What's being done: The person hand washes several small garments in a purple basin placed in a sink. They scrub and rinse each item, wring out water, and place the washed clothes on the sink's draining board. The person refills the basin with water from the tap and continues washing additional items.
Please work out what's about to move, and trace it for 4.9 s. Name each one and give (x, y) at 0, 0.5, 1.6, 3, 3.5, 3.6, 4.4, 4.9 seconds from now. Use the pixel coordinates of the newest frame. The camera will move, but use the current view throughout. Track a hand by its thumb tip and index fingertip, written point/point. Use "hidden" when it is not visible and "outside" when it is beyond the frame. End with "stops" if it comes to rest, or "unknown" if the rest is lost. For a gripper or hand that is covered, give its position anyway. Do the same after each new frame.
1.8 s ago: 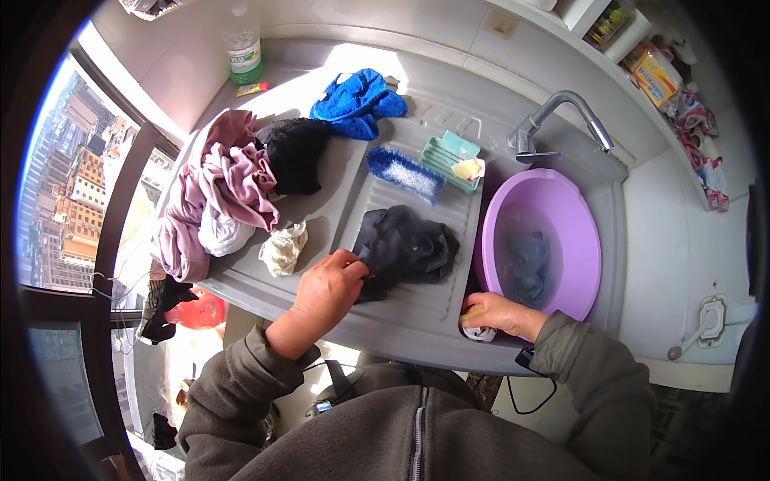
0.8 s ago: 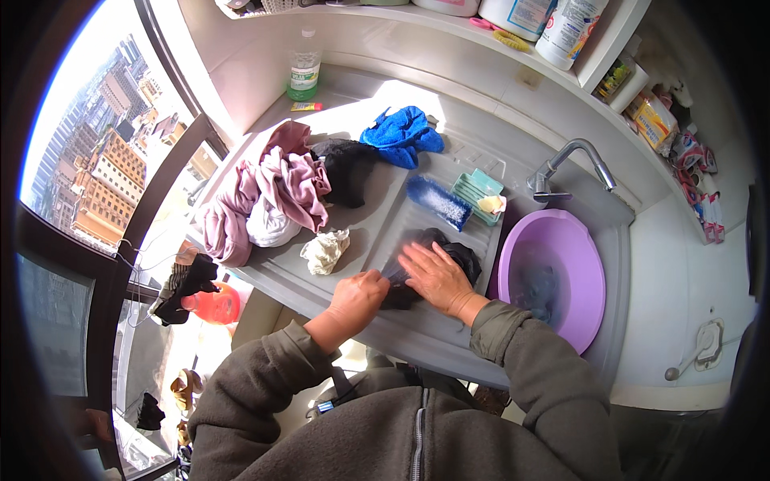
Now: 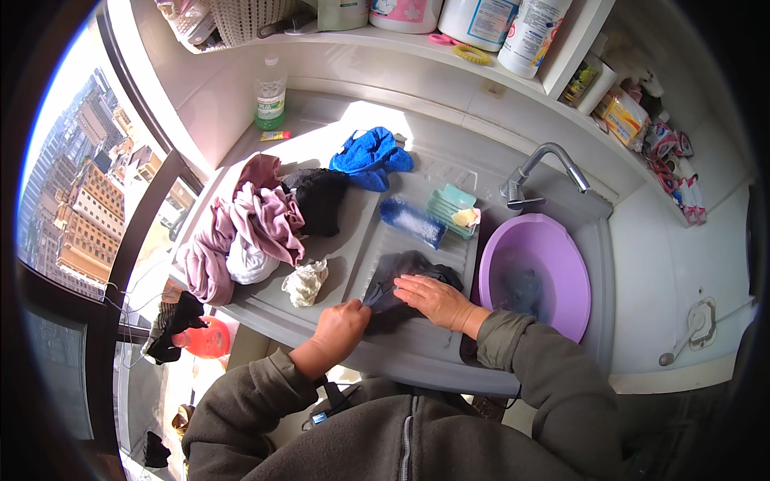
black garment: (409, 284) (414, 288) (594, 286) (549, 316) (572, 296) (573, 295) (575, 277) (564, 270)
yellow soap bar: hidden (460, 211) (440, 210) stops
left hand: (360, 323)/(360, 322) (375, 312)/(363, 300) (564, 299)/(562, 283) (555, 303)/(542, 308) (557, 265)/(554, 263) (564, 257)/(561, 257) (571, 261)/(560, 258) (568, 232)/(553, 236)
right hand: (409, 303)/(397, 293) (460, 214)/(463, 195) (630, 257)/(627, 268) (584, 251)/(582, 261) (602, 262)/(599, 265) (595, 270)/(595, 265) (596, 257)/(594, 265) (578, 275)/(579, 274)

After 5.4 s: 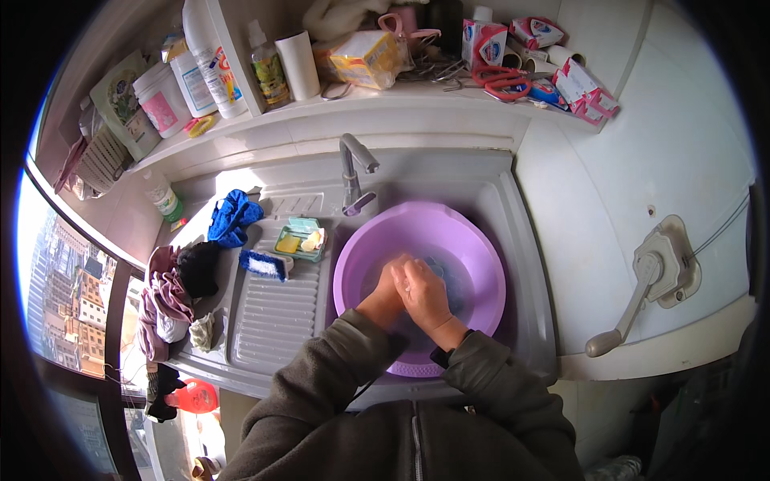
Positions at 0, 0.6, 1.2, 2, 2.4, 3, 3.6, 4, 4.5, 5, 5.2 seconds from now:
black garment: (416, 287) (411, 315) (429, 299) (398, 284) (421, 300) (423, 289) (417, 310) (414, 306) (409, 309) (421, 288) (404, 294)
left hand: (417, 261)/(422, 266) (419, 261)/(428, 268) (431, 270)/(437, 280) (404, 264)/(411, 264) (408, 261)/(413, 261) (405, 261)/(411, 262) (416, 268)/(423, 274) (417, 270)/(423, 273) (419, 278)/(422, 282) (393, 255)/(397, 259) (408, 263)/(412, 263)
right hand: (399, 267)/(410, 269) (417, 256)/(423, 268) (430, 240)/(439, 253) (399, 279)/(406, 265) (405, 274)/(414, 274) (436, 255)/(438, 259) (409, 265)/(416, 270) (411, 266)/(418, 272) (407, 266)/(415, 272) (439, 260)/(441, 267) (401, 272)/(411, 274)

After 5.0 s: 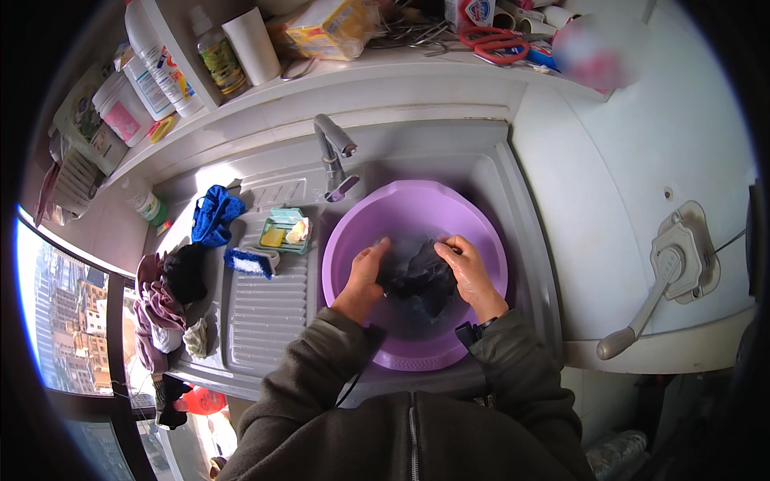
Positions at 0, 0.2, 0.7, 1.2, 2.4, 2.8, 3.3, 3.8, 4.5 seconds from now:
black garment: (416, 274) (398, 283) (419, 294) (417, 284) (425, 294) (426, 294) (426, 276) (426, 309) (424, 288)
left hand: (384, 240)/(389, 244) (401, 247)/(405, 247) (414, 255)/(420, 258) (416, 257)/(420, 261) (420, 262)/(426, 268) (415, 256)/(425, 263) (400, 242)/(411, 246) (426, 260)/(434, 266) (412, 279)/(421, 285)
right hand: (434, 244)/(436, 251) (393, 261)/(404, 262) (407, 249)/(416, 261) (402, 248)/(412, 256) (414, 236)/(423, 246) (420, 231)/(427, 246) (439, 237)/(442, 243) (417, 246)/(429, 258) (458, 242)/(455, 253)

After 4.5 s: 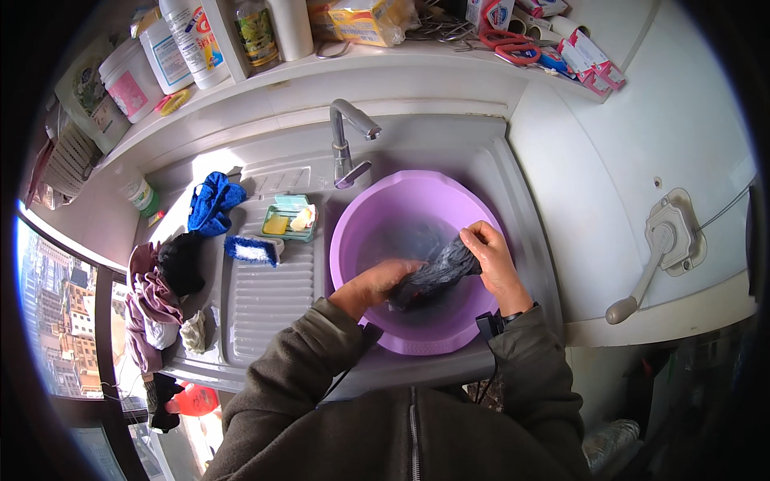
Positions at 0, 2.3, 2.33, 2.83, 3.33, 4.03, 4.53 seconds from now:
black garment: (433, 273) (401, 249) (403, 251) (401, 278) (406, 284) (410, 265) (410, 257)
blue-grey garment: (434, 290) (434, 290) (434, 290) (441, 268) (448, 244) hidden hidden
left hand: (422, 264)/(430, 270) (381, 225)/(372, 209) (383, 231)/(377, 216) (400, 283)/(396, 261) (394, 287)/(388, 281) (387, 237)/(395, 239) (398, 238)/(392, 238)
right hand: (467, 227)/(462, 239) (411, 228)/(421, 206) (414, 236)/(421, 212) (429, 295)/(430, 290) (419, 257)/(416, 250) (398, 238)/(397, 237) (420, 231)/(424, 227)

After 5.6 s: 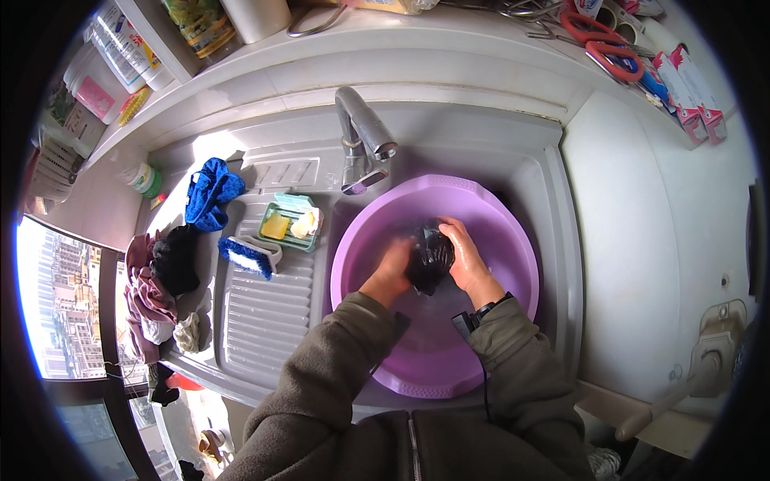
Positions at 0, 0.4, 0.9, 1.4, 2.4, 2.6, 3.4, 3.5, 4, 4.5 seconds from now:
black garment: (428, 259) (435, 266) (422, 262) (378, 295) (337, 319) (337, 320) (333, 319) (330, 319) (333, 318) (330, 327)
yellow soap bar: (276, 226) (276, 226) (276, 226) (276, 226) (284, 226) (283, 228) (283, 216) (282, 207) (312, 331) (346, 322)
blue-grey garment: hidden (442, 232) (449, 240) hidden hidden hidden hidden hidden (429, 304) (429, 304)
left hand: (412, 236)/(423, 232) (428, 243)/(431, 238) (389, 255)/(398, 259) (326, 293)/(328, 294) (312, 313)/(312, 307) (312, 314)/(314, 309) (301, 308)/(310, 310) (298, 308)/(307, 310) (309, 299)/(328, 298) (293, 298)/(320, 296)
right hand: (440, 230)/(435, 222) (433, 231)/(433, 234) (463, 231)/(456, 230) (430, 223)/(420, 221) (294, 233)/(289, 216) (299, 238)/(290, 221) (306, 218)/(292, 215) (299, 209)/(289, 202) (315, 308)/(312, 303) (335, 304)/(346, 305)

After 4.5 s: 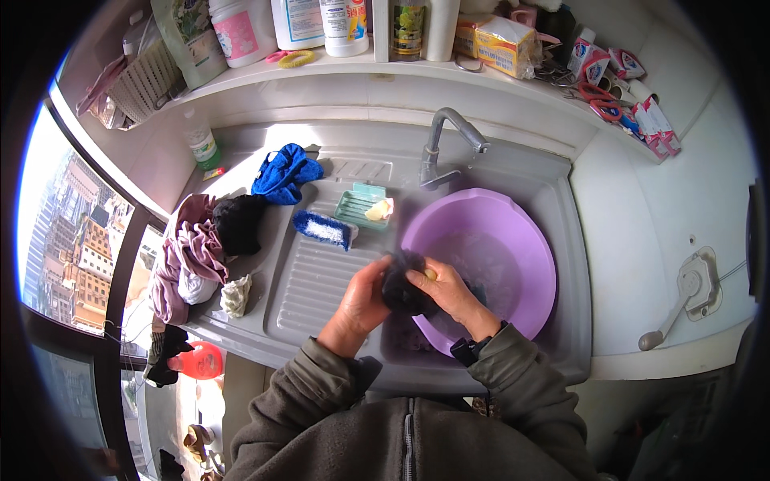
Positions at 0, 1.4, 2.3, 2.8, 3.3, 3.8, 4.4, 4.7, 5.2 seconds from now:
black garment: (405, 286) (390, 285) (416, 270) (460, 309) (472, 300) (496, 288) (487, 289) (483, 289) (522, 254)
yellow soap bar: (430, 274) hidden (351, 203) stops
left hand: (378, 257)/(401, 258) (371, 247)/(385, 250) (393, 228)/(396, 228) (461, 262)/(474, 266) (466, 253)/(474, 259) (504, 252)/(501, 264) (477, 260)/(481, 258) (477, 257)/(481, 261) (506, 269)/(501, 275)
right hand: (415, 264)/(418, 271) (398, 257)/(386, 271) (429, 266)/(420, 275) (461, 257)/(467, 260) (483, 255)/(484, 263) (511, 250)/(509, 257) (466, 262)/(475, 266) (492, 241)/(491, 256) (550, 219)/(546, 223)

